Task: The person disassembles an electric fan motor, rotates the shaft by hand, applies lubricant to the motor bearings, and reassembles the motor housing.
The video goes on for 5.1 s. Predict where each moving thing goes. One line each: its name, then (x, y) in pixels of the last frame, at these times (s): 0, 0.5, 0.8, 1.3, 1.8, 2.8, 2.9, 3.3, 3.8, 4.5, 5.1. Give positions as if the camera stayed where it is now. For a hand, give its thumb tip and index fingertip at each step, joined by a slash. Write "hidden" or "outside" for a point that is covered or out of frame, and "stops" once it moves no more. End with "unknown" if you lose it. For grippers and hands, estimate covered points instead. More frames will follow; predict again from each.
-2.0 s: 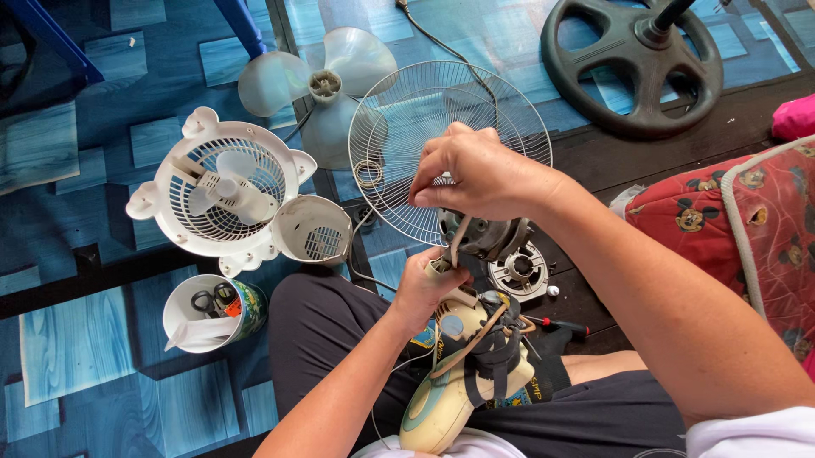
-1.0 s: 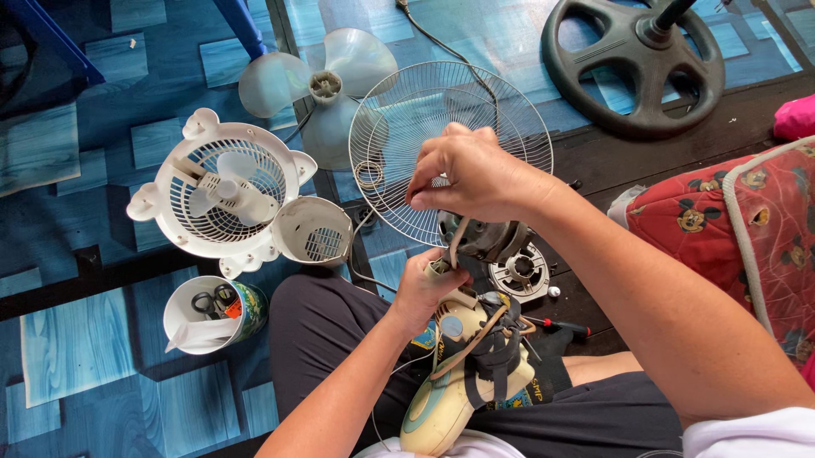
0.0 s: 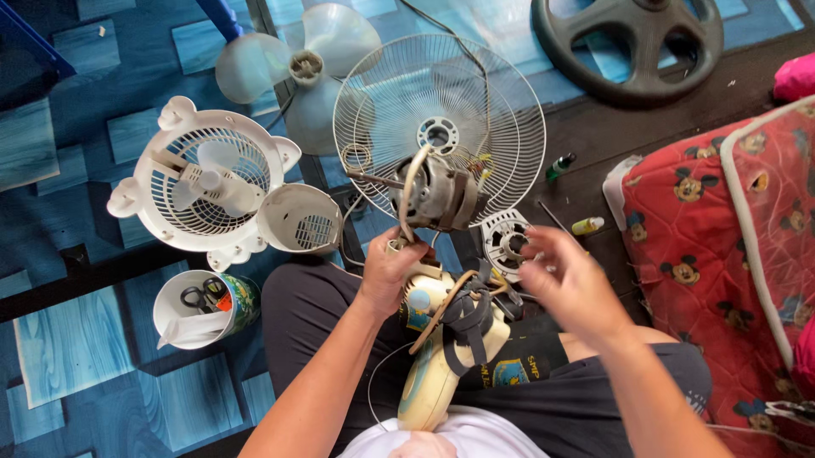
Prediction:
fan motor with cream neck and body: (439, 204) (449, 203) (458, 218) (469, 207) (464, 216) (453, 209) (455, 212) stops
left hand: (423, 246)/(427, 239) (429, 258)/(429, 247) (444, 270)/(447, 252) (355, 227)/(351, 192) (356, 215)/(359, 202) (351, 190)/(351, 185) (350, 197)/(350, 184) (344, 203)/(333, 179) (358, 207)/(358, 193) (355, 200)/(356, 194) (357, 202)/(353, 188)
right hand: (519, 269)/(526, 230) (477, 357)/(508, 263) (479, 365)/(518, 275) (479, 355)/(521, 279) (477, 360)/(516, 283) (473, 356)/(510, 277) (475, 356)/(506, 278) stops

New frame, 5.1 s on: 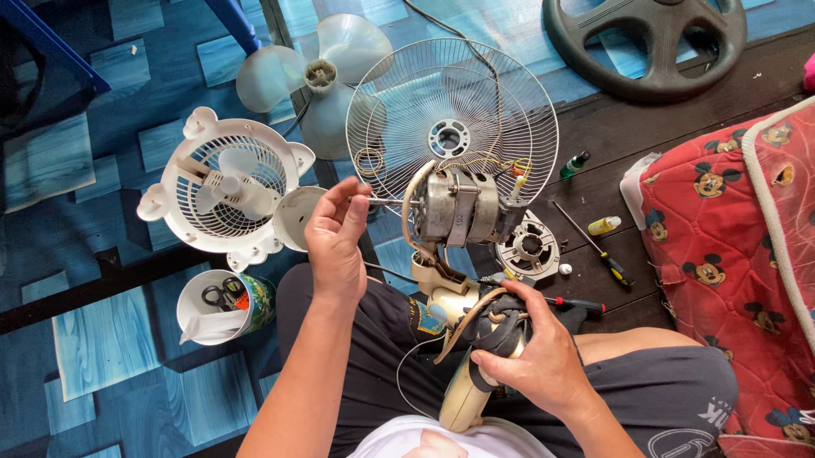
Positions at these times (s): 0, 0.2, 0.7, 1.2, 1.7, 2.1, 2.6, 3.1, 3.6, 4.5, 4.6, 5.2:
left hand: (357, 204)/(355, 190) (357, 191)/(356, 192) (354, 201)/(354, 192) (351, 206)/(330, 179) (358, 205)/(360, 201) (356, 199)/(359, 200) (368, 197)/(372, 201) (371, 199)/(372, 199) (368, 213)/(370, 201) (355, 202)/(358, 189) (363, 194)/(368, 193) (364, 194)/(368, 193)
right hand: (478, 356)/(504, 279) (479, 358)/(504, 281) (479, 358)/(505, 283) (480, 360)/(506, 286) (483, 366)/(510, 290) stops

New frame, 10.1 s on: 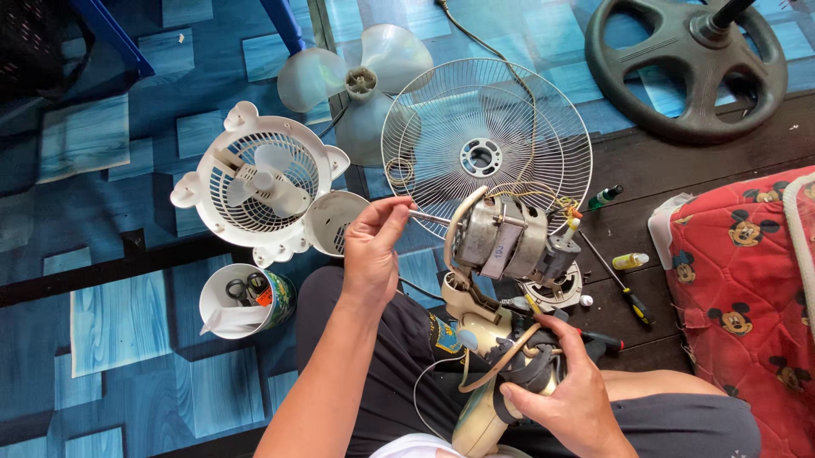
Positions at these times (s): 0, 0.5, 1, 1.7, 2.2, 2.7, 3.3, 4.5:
left hand: (402, 208)/(407, 198) (398, 215)/(402, 202) (396, 211)/(398, 195) (398, 191)/(402, 197) (398, 189)/(402, 192) (398, 194)/(401, 199) (402, 190)/(405, 196) (390, 198)/(401, 190)

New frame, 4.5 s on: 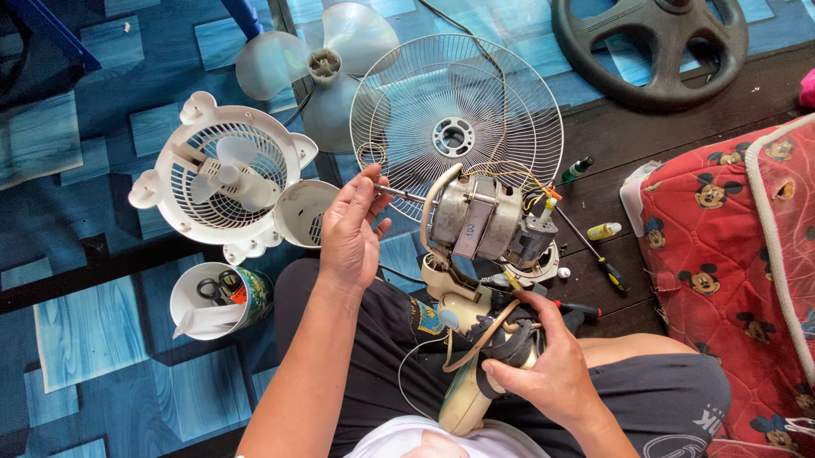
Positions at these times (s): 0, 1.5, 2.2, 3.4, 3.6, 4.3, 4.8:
left hand: (361, 189)/(372, 179) (366, 190)/(376, 182) (371, 177)/(375, 182) (367, 208)/(388, 183) (461, 276)/(458, 240) (465, 266)/(466, 258) (468, 271)/(470, 266)
right hand: (490, 366)/(521, 292) (491, 365)/(522, 293) (491, 368)/(522, 296) (489, 366)/(521, 294) (490, 365)/(522, 294) (562, 232)/(573, 225) (551, 207)/(560, 206)

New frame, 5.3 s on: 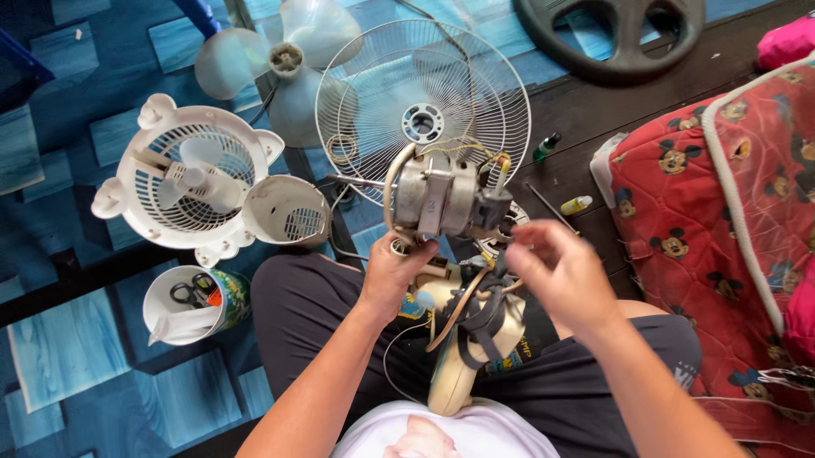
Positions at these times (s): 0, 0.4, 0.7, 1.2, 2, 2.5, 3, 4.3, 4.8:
fan motor with cream neck and body: (436, 201) (429, 194) (442, 186) (456, 201) (457, 180) (461, 177) (448, 155) (364, 295) (345, 281)
small yellow lubricant bottle: (576, 205) (576, 205) (576, 205) (576, 205) (577, 200) (589, 190) (603, 185) (401, 246) (406, 241)
left hand: (434, 245)/(431, 240) (428, 241)/(420, 233) (444, 255)/(422, 244) (474, 265)/(448, 252) (481, 236)/(443, 237) (483, 234)/(446, 233) (464, 210)/(432, 213) (350, 369)/(321, 355) (327, 350)/(303, 344)
right hand: (503, 256)/(510, 229) (460, 329)/(508, 254) (474, 319)/(489, 259) (482, 317)/(470, 256) (562, 213)/(592, 207) (568, 192)/(587, 193) (576, 192)/(598, 185) (408, 247)/(406, 220) (421, 242)/(420, 217)

